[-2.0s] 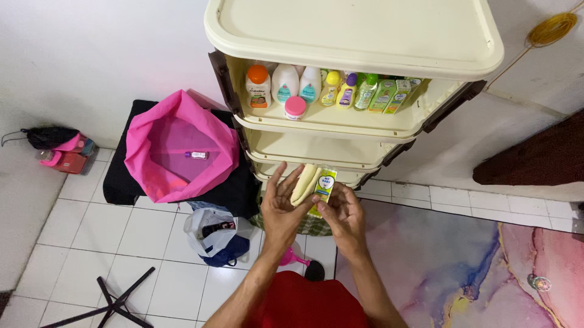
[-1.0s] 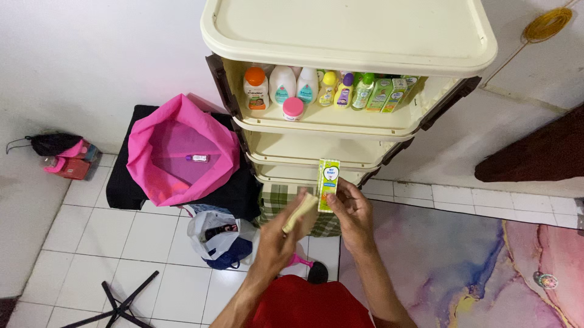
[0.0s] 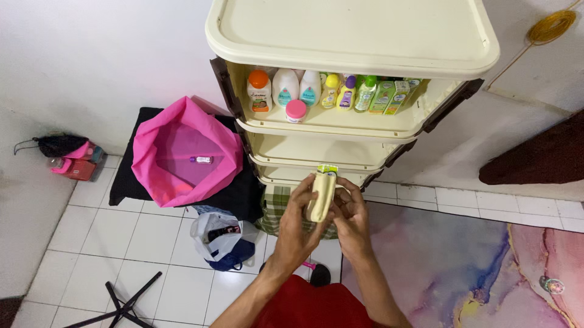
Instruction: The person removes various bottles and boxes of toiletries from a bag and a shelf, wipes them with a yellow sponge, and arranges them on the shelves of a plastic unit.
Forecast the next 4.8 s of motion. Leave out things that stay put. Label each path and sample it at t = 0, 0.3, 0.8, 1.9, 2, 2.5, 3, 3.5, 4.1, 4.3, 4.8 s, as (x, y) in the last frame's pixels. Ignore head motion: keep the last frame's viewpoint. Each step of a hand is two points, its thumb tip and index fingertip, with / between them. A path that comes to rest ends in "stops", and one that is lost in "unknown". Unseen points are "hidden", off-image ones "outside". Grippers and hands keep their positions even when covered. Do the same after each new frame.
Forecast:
small green My Baby box: (326, 188) (331, 191) hidden (333, 181) (335, 182) (332, 186) (329, 189) (337, 181) (329, 182) (341, 183) (322, 192)
folded yellow sponge cloth: (320, 197) (301, 181) (322, 193) (325, 216) (318, 222) (324, 184) (324, 198) (314, 225) (324, 210) (310, 213) (310, 200)
left hand: (328, 216)/(315, 195) (296, 197)/(294, 175) (331, 214)/(324, 181) (326, 232)/(324, 196) (323, 234)/(323, 200) (330, 203)/(321, 164) (330, 214)/(323, 177) (315, 235)/(317, 206) (325, 224)/(325, 191) (310, 220)/(311, 191) (319, 210)/(307, 176)
right hand: (326, 202)/(334, 180) (332, 202)/(339, 181) (329, 201)/(336, 180) (337, 196)/(341, 174) (338, 195)/(343, 175) (327, 204)/(332, 180) (334, 202)/(336, 181) (344, 189)/(351, 172) (336, 196)/(341, 173) (347, 190)/(353, 169) (329, 199)/(332, 178)

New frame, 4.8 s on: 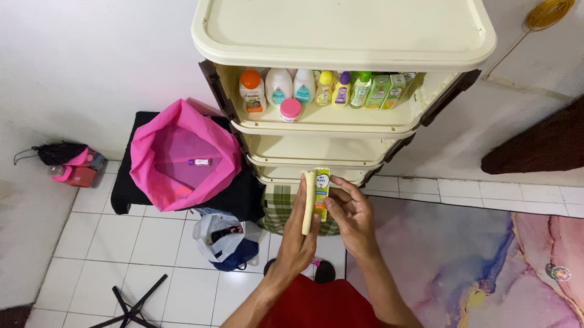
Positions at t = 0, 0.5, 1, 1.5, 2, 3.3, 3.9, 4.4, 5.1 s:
small green My Baby box: (321, 194) (318, 197) (326, 191) (320, 182) hidden (334, 186) (332, 183) (310, 188) (298, 182)
folded yellow sponge cloth: (308, 202) (295, 192) (310, 215) (322, 202) (321, 192) (306, 213) (326, 217) (308, 223) (322, 207)
left hand: (318, 212)/(305, 179) (302, 203)/(288, 172) (315, 226)/(309, 194) (313, 225)/(317, 185) (320, 208)/(315, 172) (308, 220)/(303, 190) (339, 251)/(327, 203) (310, 202)/(307, 180) (298, 193)/(289, 178)
right hand: (328, 201)/(331, 179) (325, 204)/(326, 182) (333, 197)/(335, 177) (327, 202)/(329, 180) (328, 200)/(329, 179) (340, 194)/(344, 174) (338, 196)/(341, 175) (323, 203)/(321, 189) (328, 213)/(332, 204)

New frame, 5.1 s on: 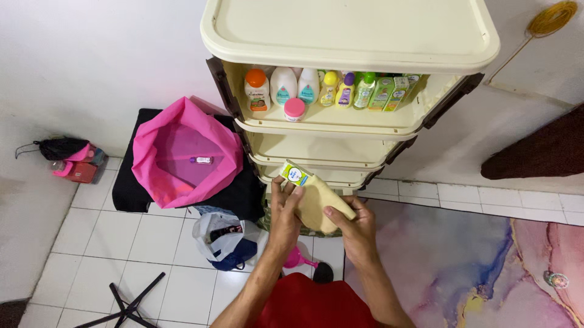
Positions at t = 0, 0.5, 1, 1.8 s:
small green My Baby box: (299, 179) (313, 196) (307, 194) (305, 195)
folded yellow sponge cloth: (322, 204) (371, 178) (323, 215) (321, 210)
left hand: (299, 190)/(291, 175) (312, 203)/(305, 179) (307, 202)/(303, 179) (306, 204)/(301, 181)
right hand: (328, 211)/(332, 202) (375, 185)/(388, 168) (328, 228)/(321, 206) (321, 223)/(326, 192)

